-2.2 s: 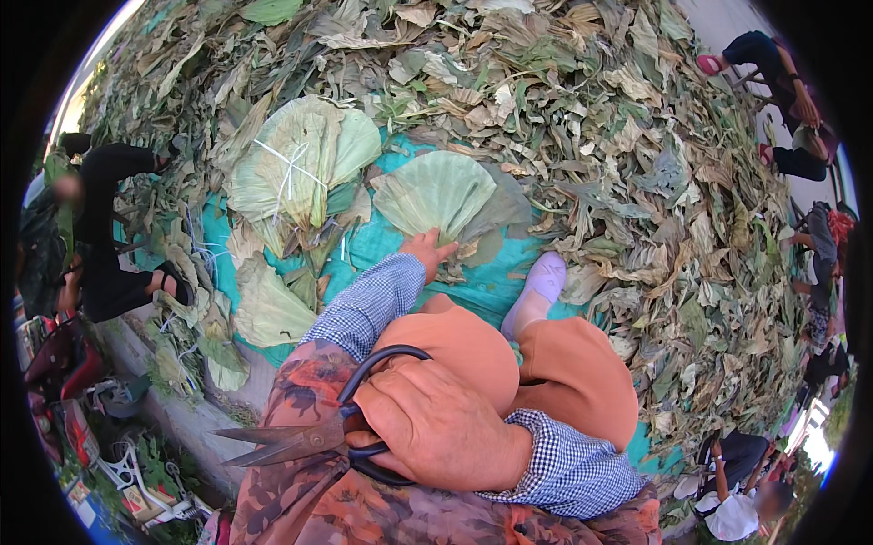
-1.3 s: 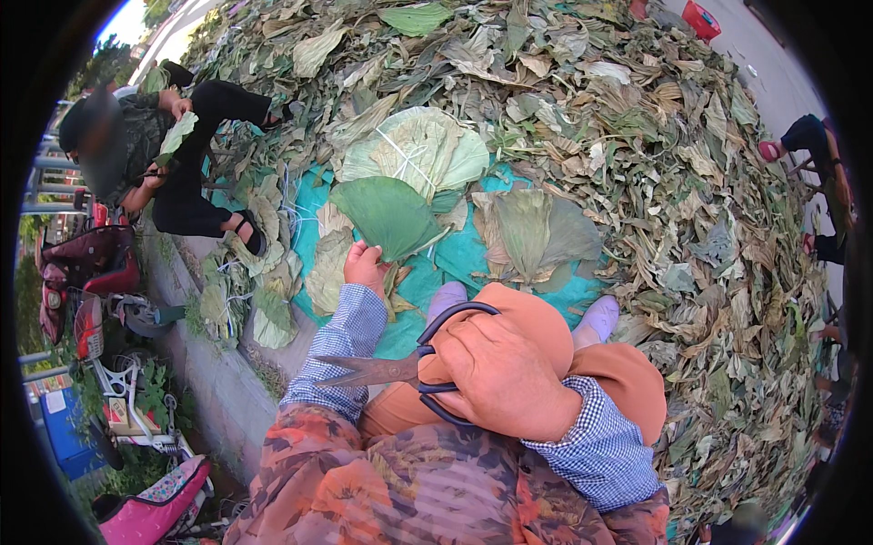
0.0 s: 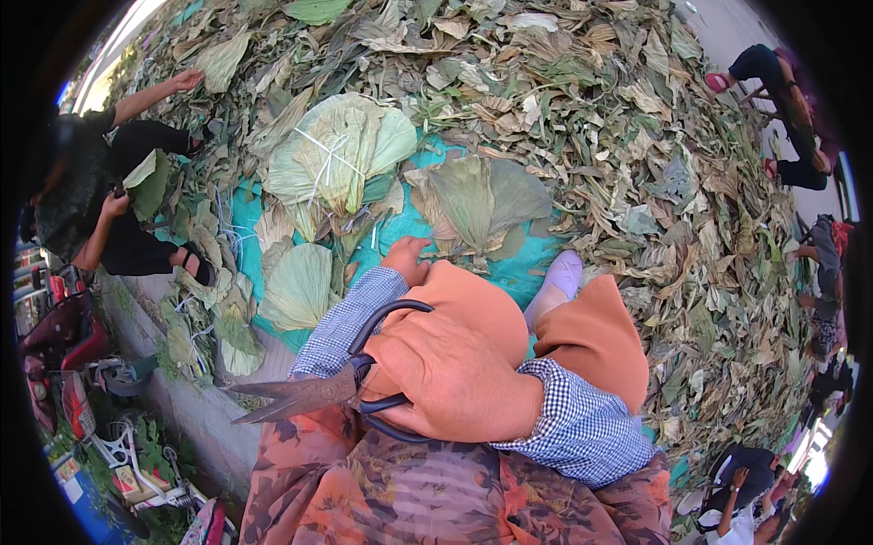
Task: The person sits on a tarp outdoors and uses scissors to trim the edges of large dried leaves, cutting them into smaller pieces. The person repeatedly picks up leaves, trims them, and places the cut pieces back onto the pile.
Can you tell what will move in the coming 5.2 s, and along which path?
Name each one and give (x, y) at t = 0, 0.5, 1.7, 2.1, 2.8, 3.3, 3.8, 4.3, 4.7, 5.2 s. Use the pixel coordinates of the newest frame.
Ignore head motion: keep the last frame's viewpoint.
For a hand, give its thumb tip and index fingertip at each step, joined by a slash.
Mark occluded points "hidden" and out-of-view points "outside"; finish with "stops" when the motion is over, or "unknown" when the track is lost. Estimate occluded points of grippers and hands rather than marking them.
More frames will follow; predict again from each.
dark-handled scissors: (345, 387) (378, 360) (344, 387) (341, 384) (352, 381) (343, 390) (334, 389) (345, 370) (349, 368) (332, 390)
olive green dried leaf: (467, 198) (471, 191) (287, 286) (308, 269) (308, 269) hidden hidden hidden hidden hidden
gray-green and brown dried leaf: hidden hidden (473, 207) (473, 207) (453, 177) (286, 270) (292, 267) (326, 265) stops
small beige wrinkled leaf: hidden hidden hidden hidden hidden (465, 200) (465, 200) (465, 200) (461, 193) (299, 237)
left hand: (424, 265)/(428, 241) (462, 263)/(481, 249) (347, 305)/(350, 304) (420, 266)/(419, 254) (418, 224)/(409, 203) (302, 299)/(302, 299) (331, 293)/(320, 293) (436, 260)/(453, 245) (441, 254)/(452, 238) (322, 264)/(307, 263)
right hand: (385, 405)/(375, 352) (407, 382)/(413, 330) (375, 402)/(361, 356) (380, 404)/(376, 362) (393, 405)/(377, 352) (388, 405)/(357, 352) (379, 411)/(348, 355) (375, 389)/(376, 338) (381, 389)/(383, 341) (364, 402)/(353, 357)

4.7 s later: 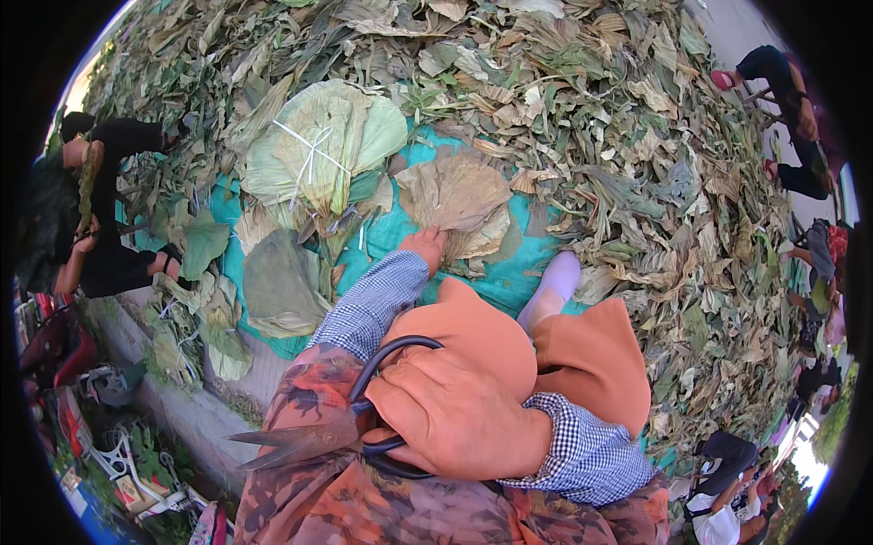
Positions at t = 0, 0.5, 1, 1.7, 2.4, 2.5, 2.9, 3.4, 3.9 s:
dark-handled scissors: (352, 426) (335, 444) (335, 432) (323, 440) (353, 424) (350, 425) (335, 440) (354, 410) (345, 427)
small beige wrinkled leaf: (457, 193) (283, 248) (270, 286) (282, 291) stops
brown and blue-gray dried leaf: hidden (445, 209) (445, 209) (445, 209) (443, 193) (443, 199) (445, 208) (447, 193) (385, 189)
left hand: (434, 254)/(446, 236) (308, 269)/(292, 268) (311, 309)/(296, 309) (391, 268)/(387, 244) (440, 261)/(442, 248) (428, 252)/(424, 242) (430, 266)/(431, 236) (439, 259)/(449, 245) (393, 232)/(382, 223)
right hand: (387, 443)/(387, 399) (369, 452)/(355, 413) (371, 443)/(343, 399) (366, 454)/(359, 415) (395, 440)/(393, 402) (392, 450)/(375, 401) (376, 456)/(359, 414) (395, 430)/(388, 382) (387, 444)/(371, 400)

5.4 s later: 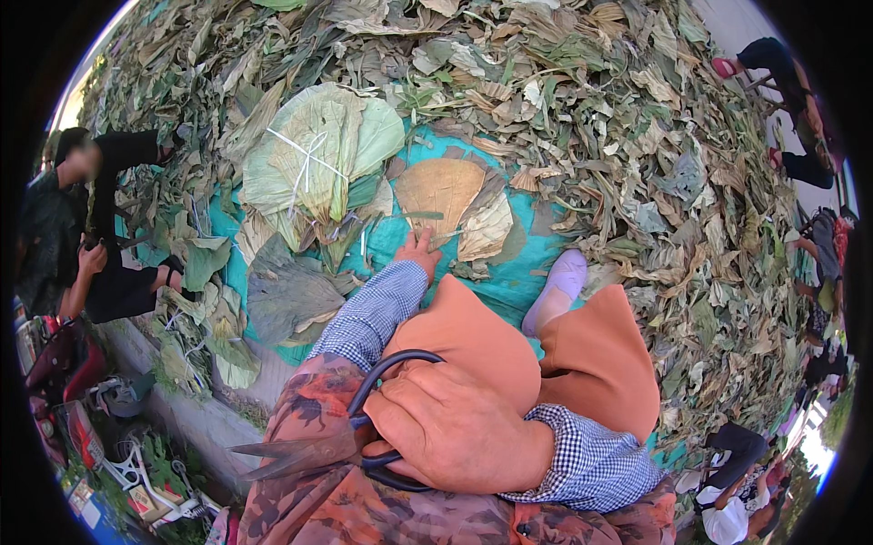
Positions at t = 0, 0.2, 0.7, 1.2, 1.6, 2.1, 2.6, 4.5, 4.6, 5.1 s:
dark-handled scissors: (352, 439) (350, 445) (626, 272) (759, 279) (772, 244) (734, 191) (624, 162) (549, 164) (532, 156) (617, 169)
golden tan fan-shaped leaf: (439, 195) (425, 181) (394, 130) (629, 84) (677, 158) (562, 118) (499, 69) (469, 53) (468, 61) (457, 112)
left hand: (424, 268)/(440, 248) (426, 251)/(425, 228) (343, 190)/(334, 155) (510, 291)/(520, 221) (550, 155)/(516, 95) (512, 101)/(519, 76) (473, 94)/(496, 65) (499, 127)/(512, 110) (511, 132)/(522, 114) (483, 120)/(490, 99)
right hand: (394, 446)/(388, 411) (398, 447)/(389, 419) (547, 331)/(546, 275) (731, 295)/(728, 212) (740, 239)/(738, 188) (686, 187)/(671, 137) (564, 182)/(588, 156) (553, 206)/(610, 159) (535, 207)/(594, 155) (563, 180)/(604, 144)

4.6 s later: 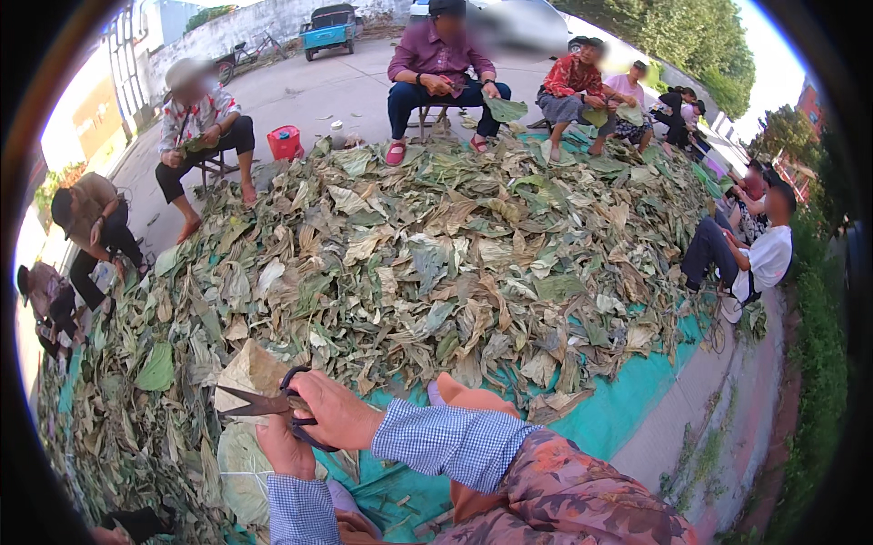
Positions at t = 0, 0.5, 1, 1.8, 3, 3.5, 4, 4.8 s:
dark-handled scissors: (280, 405) (312, 373) (289, 384) (272, 428) (285, 405) (274, 445) (278, 447) (309, 392)
golden tan fan-shaped leaf: (254, 383) (266, 405) (259, 395) (252, 394) (248, 404) (247, 420) (251, 424) (278, 417)
left hand: (281, 398)/(281, 387) (273, 402)/(272, 389) (277, 403)/(281, 391) (234, 411)/(260, 381) (244, 405)/(248, 384) (245, 416)/(243, 401) (234, 418)/(245, 404) (232, 401)/(258, 378)
right hand: (301, 415)/(291, 385) (303, 397)/(302, 370) (294, 406)/(302, 384) (295, 440)/(290, 415) (296, 424)/(301, 398) (302, 443)/(288, 421) (303, 446)/(289, 424) (312, 433)/(307, 415)

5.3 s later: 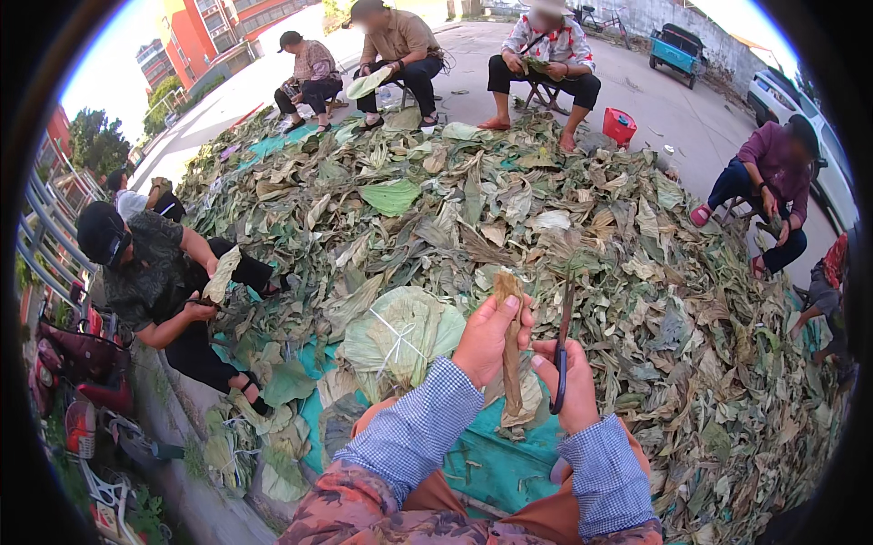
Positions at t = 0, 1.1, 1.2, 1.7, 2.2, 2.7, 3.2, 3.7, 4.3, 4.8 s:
dark-handled scissors: (562, 341) (627, 321) (625, 321) (600, 323) (588, 324) (604, 323) (603, 322) (613, 323) (632, 320) (613, 328)
golden tan fan-shaped leaf: (511, 338) (528, 305) (525, 308) (480, 287) (539, 348) (571, 303) (555, 283) (546, 292) (513, 261) (567, 306)
left hand: (514, 298)/(527, 302) (549, 332)/(548, 321) (536, 319)/(540, 310) (488, 290)/(486, 271) (541, 350)/(558, 322) (534, 339)/(535, 306) (522, 324)/(522, 315) (505, 308)/(509, 304) (485, 296)/(483, 284) (536, 351)/(558, 333)
right hand: (534, 359)/(545, 345) (602, 323)/(607, 314) (596, 329)/(602, 318) (572, 333)/(575, 331) (562, 338)/(555, 335) (572, 332)/(581, 317) (573, 328)/(578, 324) (581, 331)/(582, 327) (602, 322)/(604, 320) (586, 330)/(587, 312)

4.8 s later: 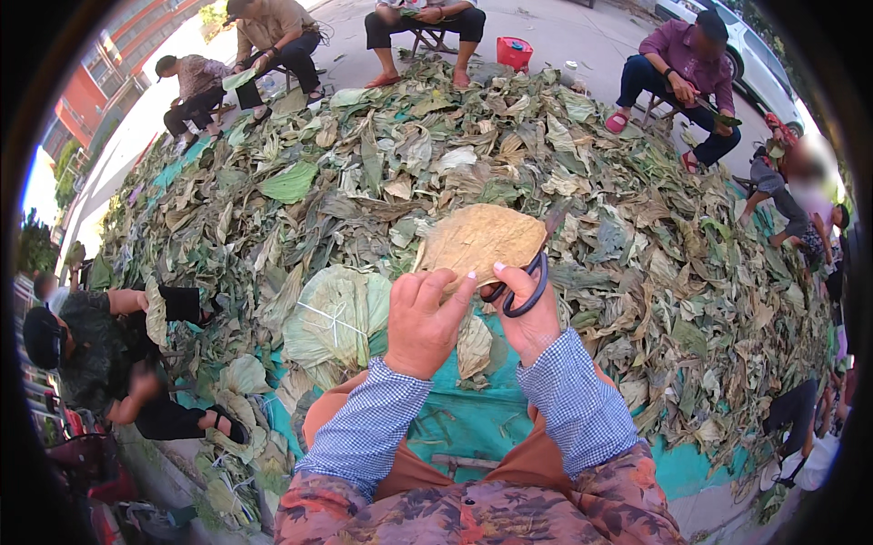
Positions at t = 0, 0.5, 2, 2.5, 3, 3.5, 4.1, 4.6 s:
dark-handled scissors: (537, 256) (547, 270) (552, 276) (514, 310) (485, 352) (505, 331) (516, 328) (518, 329)
golden tan fan-shaped leaf: (477, 245) (484, 256) (454, 222) (323, 252) (363, 239) (415, 235) stops
left hand: (455, 301)/(472, 277) (464, 279)/(472, 267) (419, 229)/(426, 211) (274, 288)/(278, 269) (300, 284)/(307, 260) (348, 276)/(352, 248) (352, 273)/(358, 249) (352, 272)/(359, 251)
right hand: (506, 266)/(505, 246) (509, 270)/(513, 244) (529, 282)/(533, 281) (512, 324)/(495, 320) (491, 371)/(475, 369) (507, 345)/(484, 354) (509, 344)/(501, 354) (514, 348)/(504, 353)

